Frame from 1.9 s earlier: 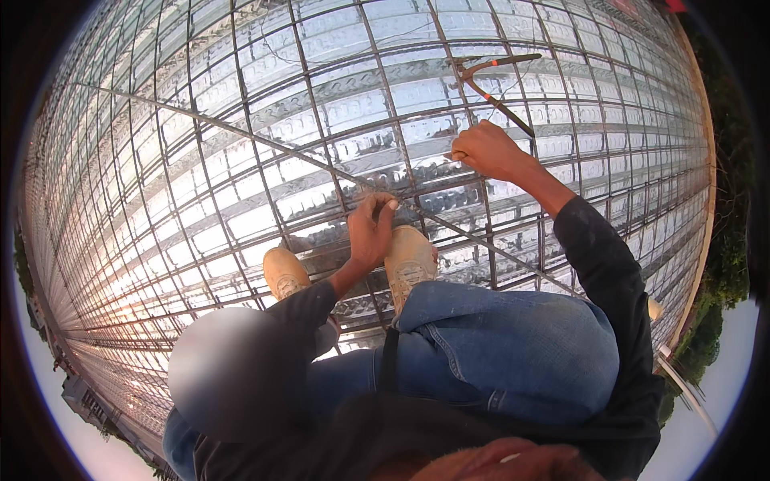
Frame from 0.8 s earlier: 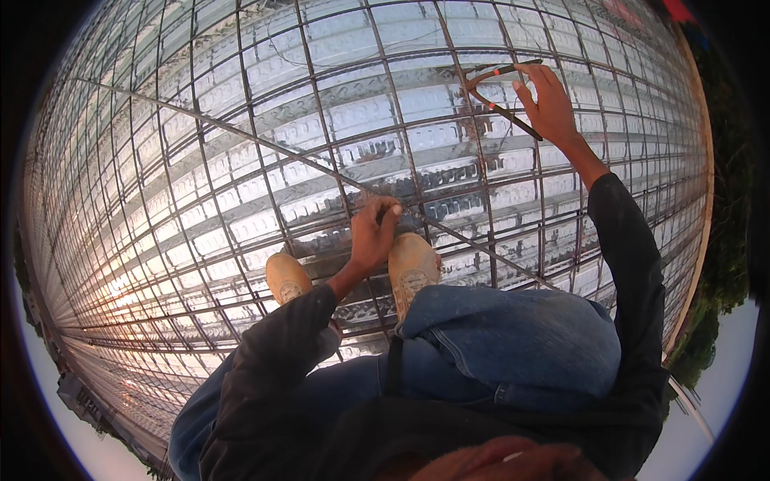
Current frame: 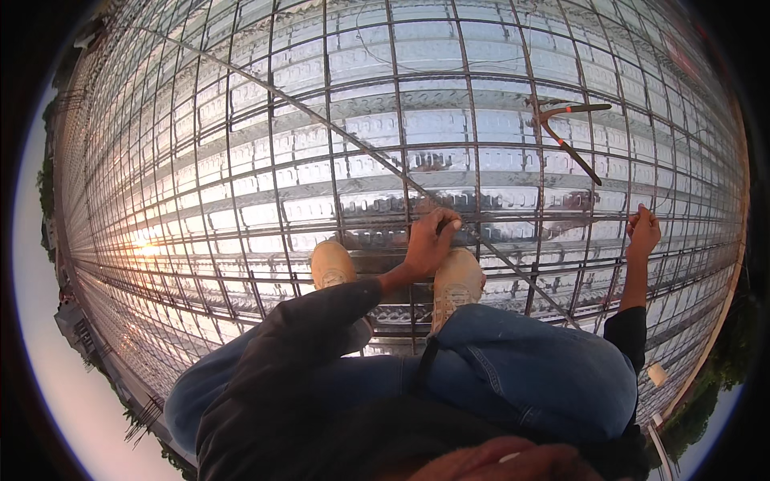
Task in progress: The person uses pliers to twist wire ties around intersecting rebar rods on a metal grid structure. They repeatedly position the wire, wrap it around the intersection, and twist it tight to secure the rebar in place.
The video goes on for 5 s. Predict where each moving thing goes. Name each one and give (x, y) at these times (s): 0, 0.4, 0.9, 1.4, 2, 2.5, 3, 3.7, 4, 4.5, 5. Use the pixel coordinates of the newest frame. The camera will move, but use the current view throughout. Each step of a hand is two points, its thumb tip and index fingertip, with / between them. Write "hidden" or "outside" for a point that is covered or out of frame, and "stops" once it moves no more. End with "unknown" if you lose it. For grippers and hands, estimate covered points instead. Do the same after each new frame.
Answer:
thin wire tie: (647, 204) (590, 194) (473, 215) (459, 223) (464, 226) (459, 217) (460, 217) (463, 216) (465, 219) (464, 222) (458, 220)
left hand: (454, 224)/(452, 221) (447, 223)/(446, 220) (448, 222)/(448, 221) (449, 220)/(449, 220) (466, 214)/(463, 210) (460, 213)/(459, 200) (458, 230)/(465, 217) (456, 229)/(460, 221) (458, 222)/(461, 216) (464, 215)/(461, 207) (453, 216)/(451, 212)
right hand: (639, 202)/(634, 210) (573, 194)/(583, 186) (476, 216)/(477, 210) (465, 230)/(469, 226) (459, 246)/(458, 235) (463, 240)/(463, 222) (471, 222)/(470, 203) (471, 218)/(463, 207) (468, 222)/(466, 216) (459, 240)/(460, 229) (596, 226)/(595, 219)

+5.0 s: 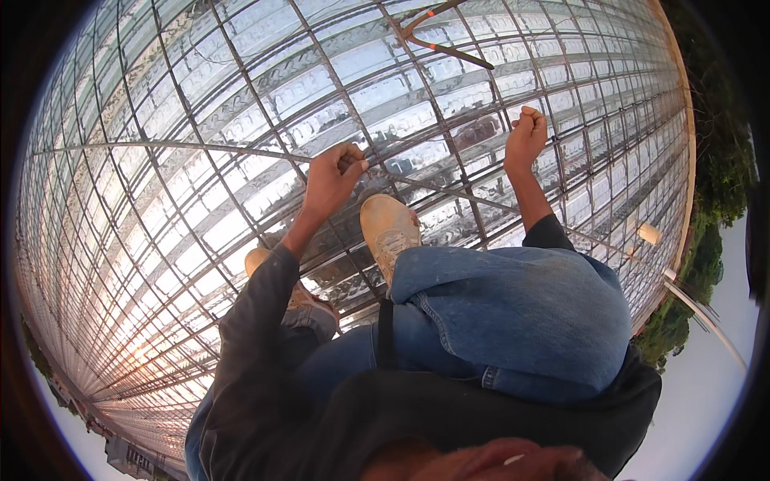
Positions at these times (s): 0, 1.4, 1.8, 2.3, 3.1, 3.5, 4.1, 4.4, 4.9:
long pliers with black handles and orange bands: (430, 31) (430, 31) (430, 31) (417, 53) (329, 203) (324, 212) (326, 211) (314, 215) (298, 225)
thin wire tie: (371, 166) (385, 175) (385, 175) (385, 175) (385, 175) (379, 169) (371, 168) (368, 171) (360, 174)
left hand: (363, 165)/(360, 161) (186, 89)/(171, 103) (157, 227)/(170, 249) (160, 231)/(172, 264) (144, 195)/(150, 241) (166, 185)/(170, 229) (173, 170)/(175, 211) (191, 167)/(191, 207) (190, 171)/(192, 211)
right hand: (525, 115)/(522, 108) (385, 1)/outside (461, 61)/(425, 4) (479, 40)/(458, 22) (481, 142)/(459, 137) (476, 153)/(446, 133) (467, 171)/(449, 149) (455, 167)/(441, 144) (433, 173)/(437, 169)

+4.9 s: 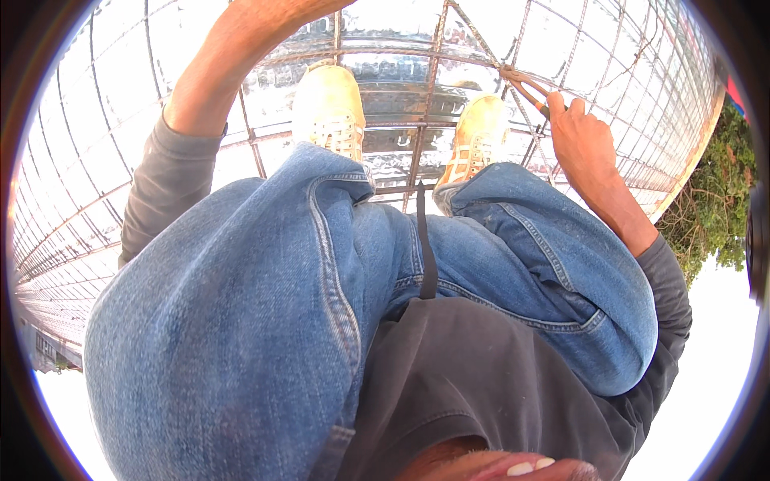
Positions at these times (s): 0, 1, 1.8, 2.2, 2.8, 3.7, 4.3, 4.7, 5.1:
long pliers with black handles and orange bands: (538, 96) (550, 83) (558, 89) (558, 82) (559, 85) (555, 68) (559, 71) (562, 83) (561, 84)
left hand: outside outside outside/(460, 4) outside outside outside (523, 0)/(492, 2) (510, 14)/(482, 12) (501, 15)/(476, 14)
right hand: (559, 119)/(567, 119) (598, 94)/(593, 75) (592, 101)/(598, 100) (584, 95)/(602, 105) (601, 85)/(588, 69) (600, 69)/(586, 44) (587, 75)/(604, 79) (598, 110)/(604, 106) (602, 119)/(594, 87)

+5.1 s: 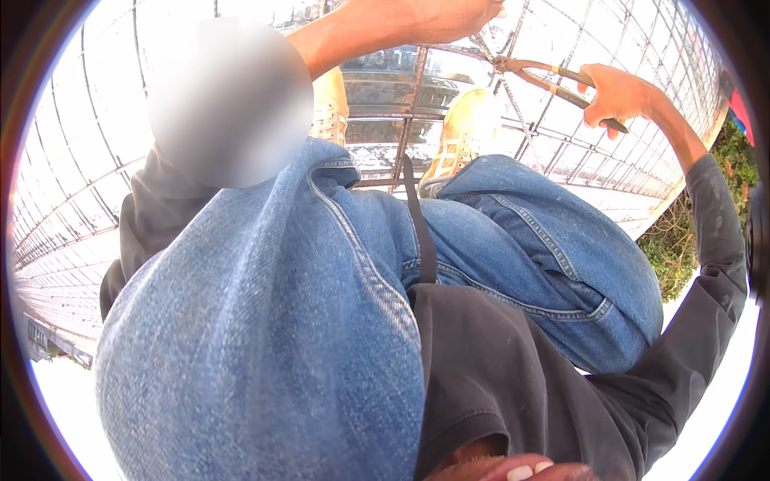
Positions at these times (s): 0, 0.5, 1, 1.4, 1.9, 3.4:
long pliers with black handles and orange bands: (555, 78) (549, 59) (547, 63) (548, 76) (553, 77) (557, 26)
thin wire tie: (498, 64) (498, 64) (498, 66) (497, 67) (502, 58) (529, 86)
left hand: (493, 5)/(467, 4) (489, 10)/(464, 8) (484, 22)/(469, 19) (485, 33)/(481, 31) (483, 29)/(476, 28) outside
right hand: (598, 118)/(590, 85) (589, 68)/(578, 48) (581, 61)/(583, 59) (579, 87)/(579, 84) (576, 90)/(583, 90) (557, 53)/(551, 44)

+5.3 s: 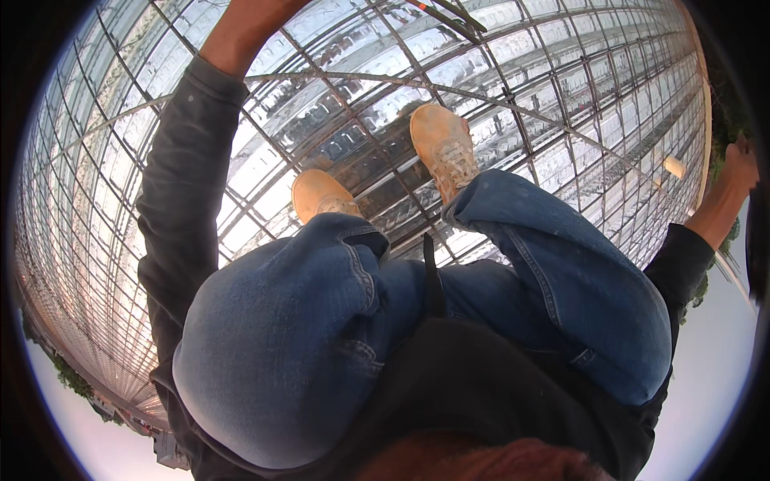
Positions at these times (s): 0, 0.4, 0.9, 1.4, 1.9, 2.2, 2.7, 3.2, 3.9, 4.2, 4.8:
thin wire tie: hidden hidden (571, 136) (606, 138) (591, 135) (673, 243) (515, 182) (507, 132) (481, 65) (478, 62) (447, 86)
left hand: outside (470, 35)/(476, 12) (427, 106)/(427, 93) (429, 91)/(440, 84) (433, 90)/(430, 84) (433, 88)/(431, 83) (427, 89)/(426, 83) (412, 133)/(417, 104) (419, 119)/(411, 109) (418, 119)/(410, 106) (433, 123)/(423, 111)

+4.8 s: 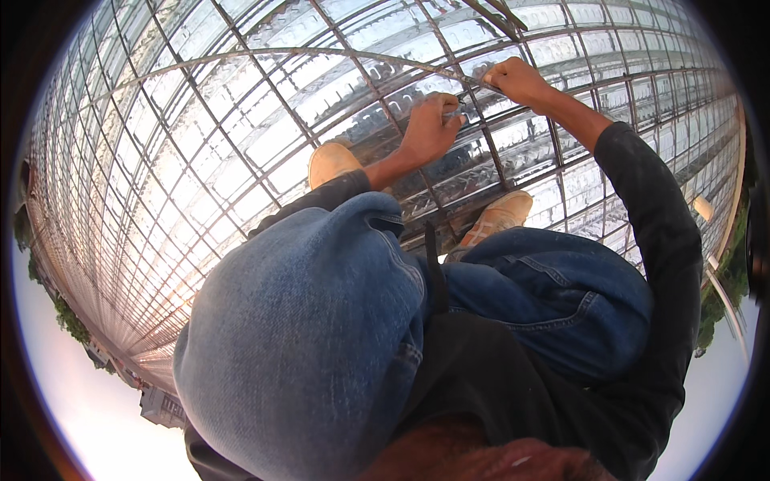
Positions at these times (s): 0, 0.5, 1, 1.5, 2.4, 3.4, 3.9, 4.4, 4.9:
thin wire tie: (484, 82) (477, 83) (466, 81) (472, 82) (474, 91) (473, 80) (470, 81) (476, 93) (480, 79)
left hand: (464, 117)/(456, 103) (468, 113)/(456, 104) (464, 115)/(454, 106) (457, 93)/(449, 88) (464, 91)/(462, 87) (477, 68)/(467, 64) (472, 68)/(471, 57) (472, 105)/(477, 85) (480, 105)/(476, 98)
right hand: (491, 78)/(492, 88) (478, 75)/(485, 86) (469, 70)/(474, 79) (490, 69)/(503, 70) (482, 89)/(482, 87) (482, 94)/(477, 90) (471, 96)/(473, 91) (484, 102)/(482, 101) (488, 76)/(485, 65)

